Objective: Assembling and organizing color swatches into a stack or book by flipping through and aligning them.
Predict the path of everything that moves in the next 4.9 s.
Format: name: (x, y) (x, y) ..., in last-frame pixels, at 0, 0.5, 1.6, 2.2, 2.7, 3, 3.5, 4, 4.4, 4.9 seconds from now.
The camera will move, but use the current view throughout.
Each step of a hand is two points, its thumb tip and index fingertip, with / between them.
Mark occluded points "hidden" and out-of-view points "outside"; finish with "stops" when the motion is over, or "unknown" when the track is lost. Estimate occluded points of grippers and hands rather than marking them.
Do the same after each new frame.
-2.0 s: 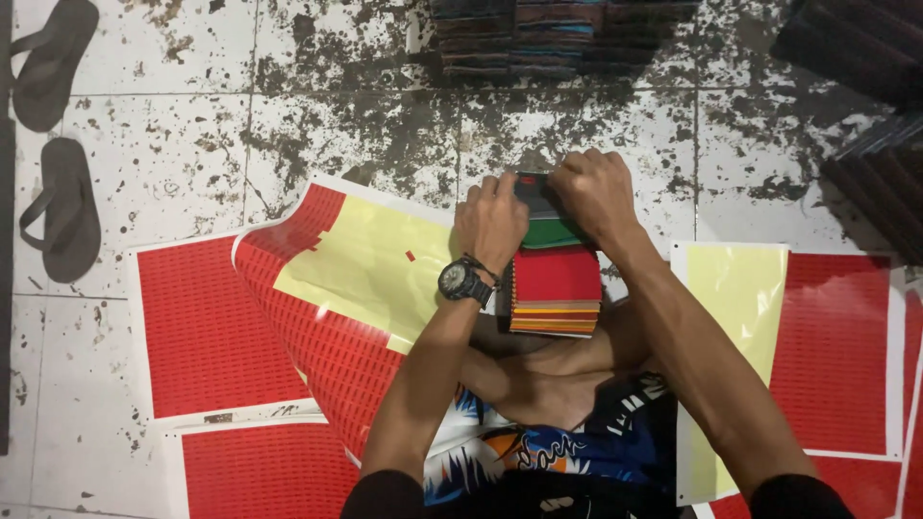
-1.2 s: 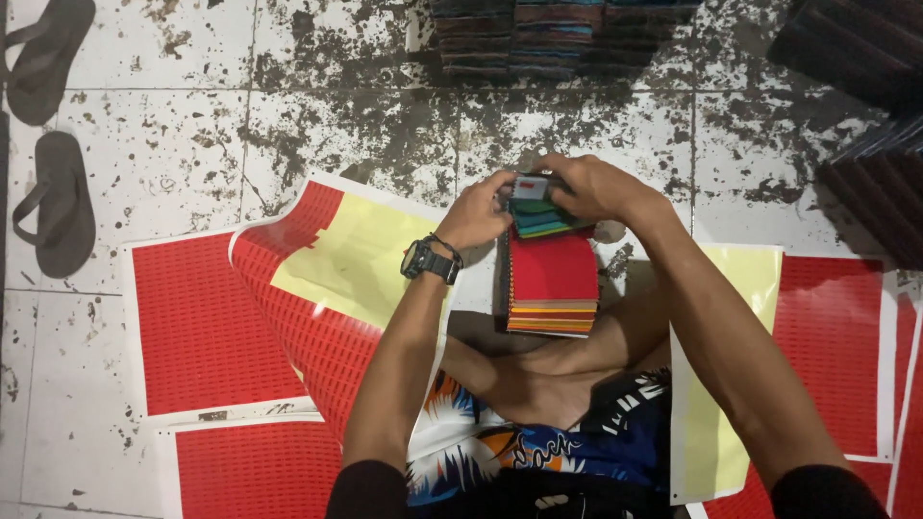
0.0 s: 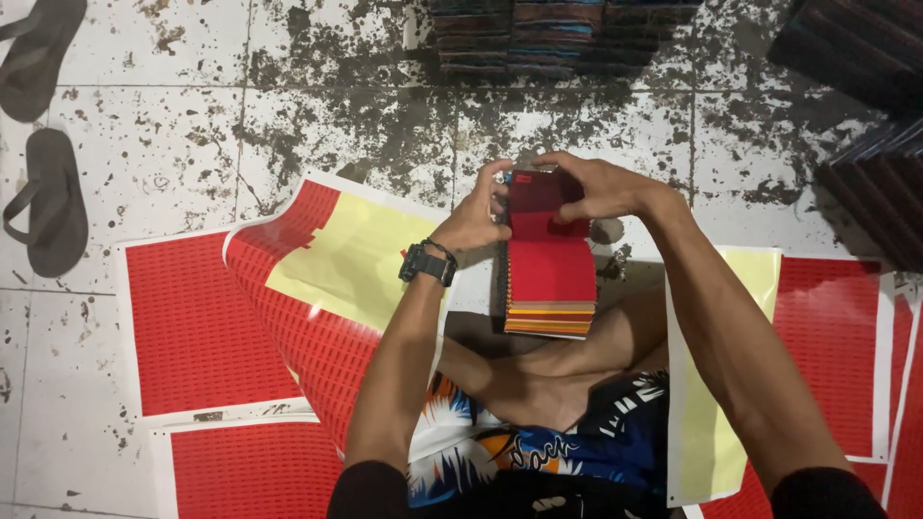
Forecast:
left hand: (510, 233)/(512, 164) (518, 186)/(507, 171) (513, 211)/(520, 199) (512, 220)/(520, 196) (517, 209)/(510, 183) (503, 189)/(510, 176) (497, 194)/(506, 182) (536, 255)/(507, 222) (540, 258)/(502, 225) (539, 282)/(505, 216)
right hand: (555, 222)/(537, 166) (541, 205)/(535, 167) (544, 233)/(542, 213) (544, 237)/(537, 204) (541, 196)/(536, 175) (544, 211)/(526, 163) (558, 230)/(550, 211) (555, 314)/(539, 295) (601, 226)/(603, 213) (578, 227)/(587, 200)

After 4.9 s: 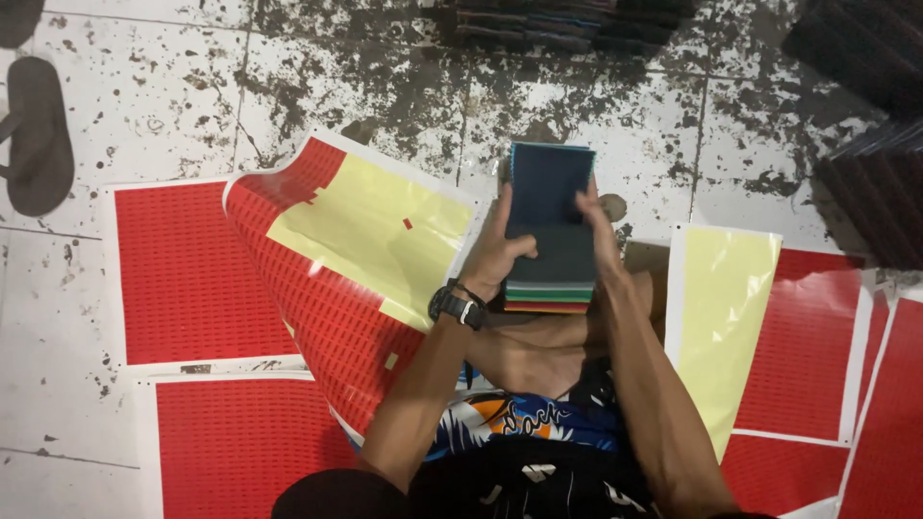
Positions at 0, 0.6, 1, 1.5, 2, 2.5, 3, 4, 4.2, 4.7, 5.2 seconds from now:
curled red sticker sheet with exposed yellow backing: (335, 267) (335, 267) (335, 267) (336, 268) (333, 269) (336, 262) (346, 264) stops
left hand: (545, 250)/(513, 182) (534, 234)/(501, 182) (366, 300)/(376, 280) (396, 307)/(376, 277) (399, 302)/(381, 269) (402, 306)/(379, 273) (393, 302)/(382, 286) (370, 298)/(317, 270) (389, 312)/(346, 271) (388, 315)/(351, 272) (392, 306)/(316, 277)
right hand: (583, 200)/(593, 174) (607, 182)/(628, 161) (429, 286)/(422, 272) (385, 295)/(391, 281) (392, 296)/(393, 283) (393, 292)/(399, 287) (399, 301)/(401, 277) (381, 299)/(397, 269) (389, 299)/(400, 277) (381, 302)/(392, 282) (401, 290)/(386, 291)

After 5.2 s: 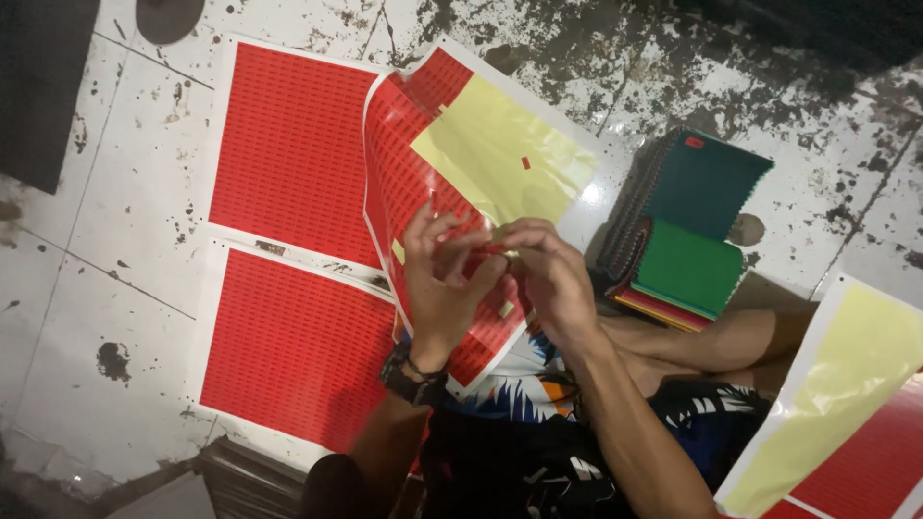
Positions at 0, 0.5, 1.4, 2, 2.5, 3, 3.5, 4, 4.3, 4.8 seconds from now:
fabric color swatch book: (689, 229) (689, 229) (689, 229) (689, 229) (689, 229) (689, 229) (689, 229) (668, 222) (681, 220) (676, 223)
small red sticker: hidden hidden hidden hidden hidden hidden hidden (691, 114) (664, 101) (646, 108)
left hand: (499, 260)/(426, 203) (480, 260)/(436, 204) (463, 236)/(413, 200) (476, 245)/(456, 199) (473, 248)/(460, 200) (470, 247)/(460, 199) (505, 193)/(501, 139) (692, 138)/(681, 118) (667, 128)/(658, 106) (647, 135)/(641, 112)
right hand: (518, 247)/(497, 242) (488, 240)/(502, 225) (485, 238)/(501, 221) (497, 239)/(505, 227) (498, 235)/(506, 224) (492, 237)/(499, 229) (541, 300)/(544, 280) (713, 159)/(723, 126) (722, 156)/(729, 161) (712, 177)/(717, 189)

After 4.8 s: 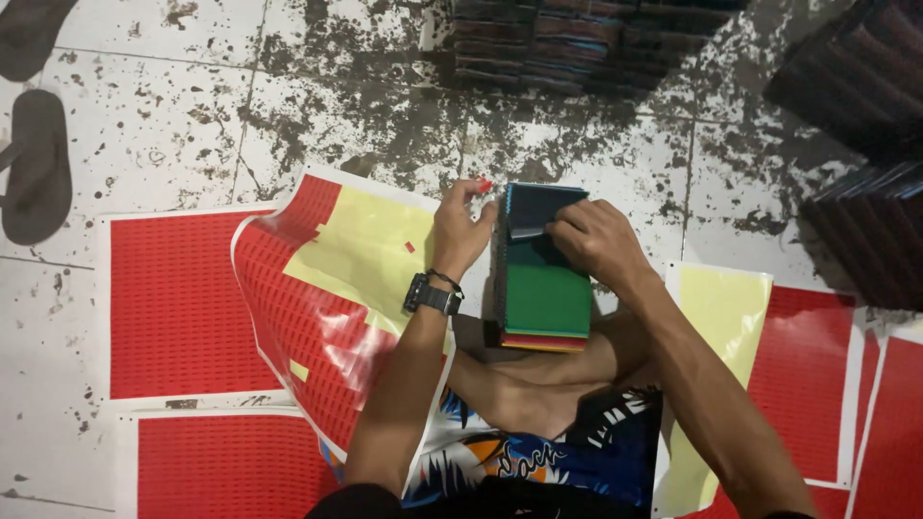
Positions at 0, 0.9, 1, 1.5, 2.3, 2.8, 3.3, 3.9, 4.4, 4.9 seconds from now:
small red sticker: (485, 186) (483, 194) (484, 192) (482, 192) (482, 191) (489, 189) (512, 209) (521, 199) hidden hidden
left hand: (493, 206)/(482, 190) (491, 212)/(481, 198) (491, 212)/(481, 198) (489, 211)/(482, 198) (488, 209)/(480, 197) (486, 213)/(487, 194) (498, 222)/(513, 209) (518, 221)/(513, 204) (514, 222)/(516, 202) (504, 220)/(499, 168)
right hand: (550, 225)/(559, 232) (549, 217)/(555, 222) (550, 214)/(555, 219) (547, 214)/(549, 212) (544, 193)/(547, 199) (539, 224)/(539, 219) (526, 220)/(525, 217) (529, 202)/(536, 207) (544, 200)/(543, 184) (539, 222)/(535, 211)

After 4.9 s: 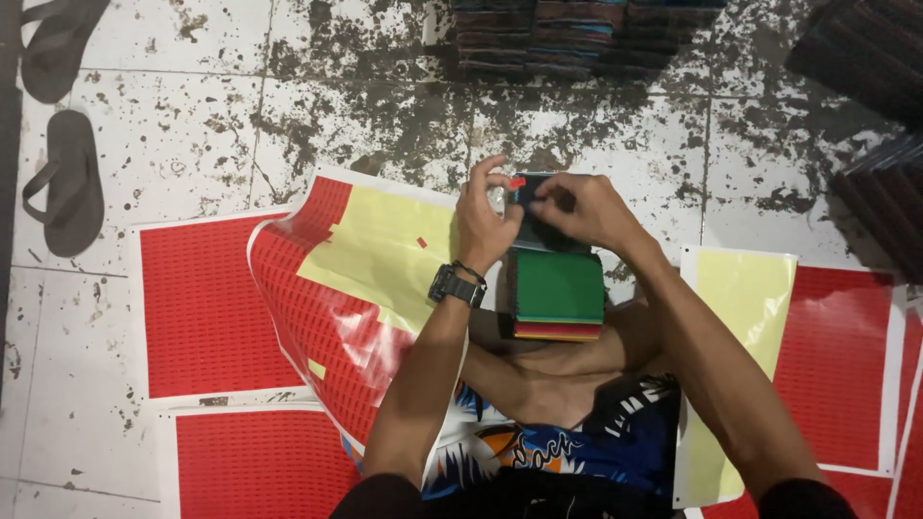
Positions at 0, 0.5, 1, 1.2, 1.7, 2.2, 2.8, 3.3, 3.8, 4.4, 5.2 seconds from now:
left hand: (511, 209)/(503, 157) (525, 206)/(520, 187) (524, 210)/(528, 186) (521, 212)/(527, 189) (501, 197)/(498, 149) (528, 203)/(521, 182) (532, 214)/(527, 200) (528, 204)/(531, 199) (522, 201)/(523, 180) (505, 204)/(511, 196) (510, 210)/(520, 182)
right hand: (545, 209)/(542, 199) (546, 187)/(542, 190) (553, 189)/(558, 185) (557, 186)/(557, 176) (544, 222)/(541, 204) (544, 192)/(544, 194) (544, 186)/(547, 193) (543, 188)/(547, 194) (550, 176)/(549, 174) (542, 194)/(542, 197) (552, 184)/(552, 184)

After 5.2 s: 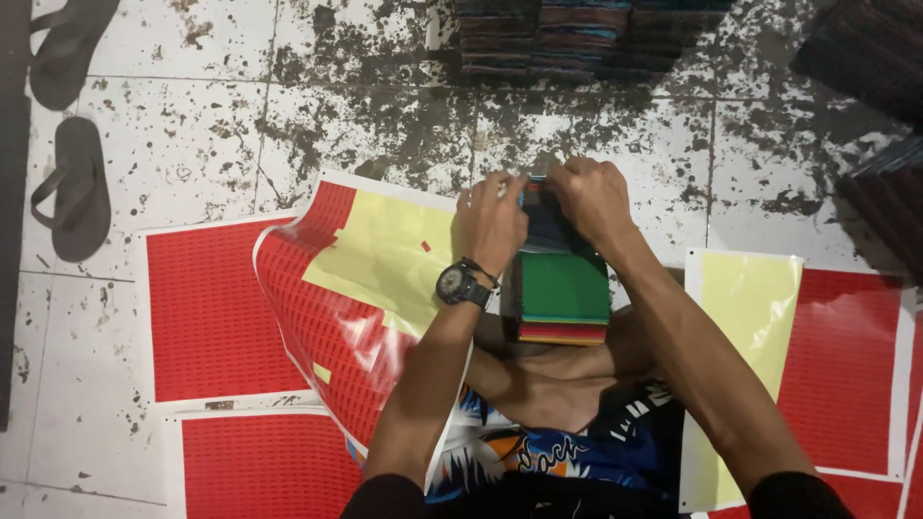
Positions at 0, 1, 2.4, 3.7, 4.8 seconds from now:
left hand: (513, 208)/(522, 180) (512, 184)/(517, 157) (522, 162)/(529, 150) (532, 209)/(539, 187) (523, 198)/(531, 220)
right hand: (556, 181)/(556, 181) (548, 197)/(546, 198) (545, 229)/(538, 210) (557, 191)/(559, 185) (558, 255)/(547, 200)

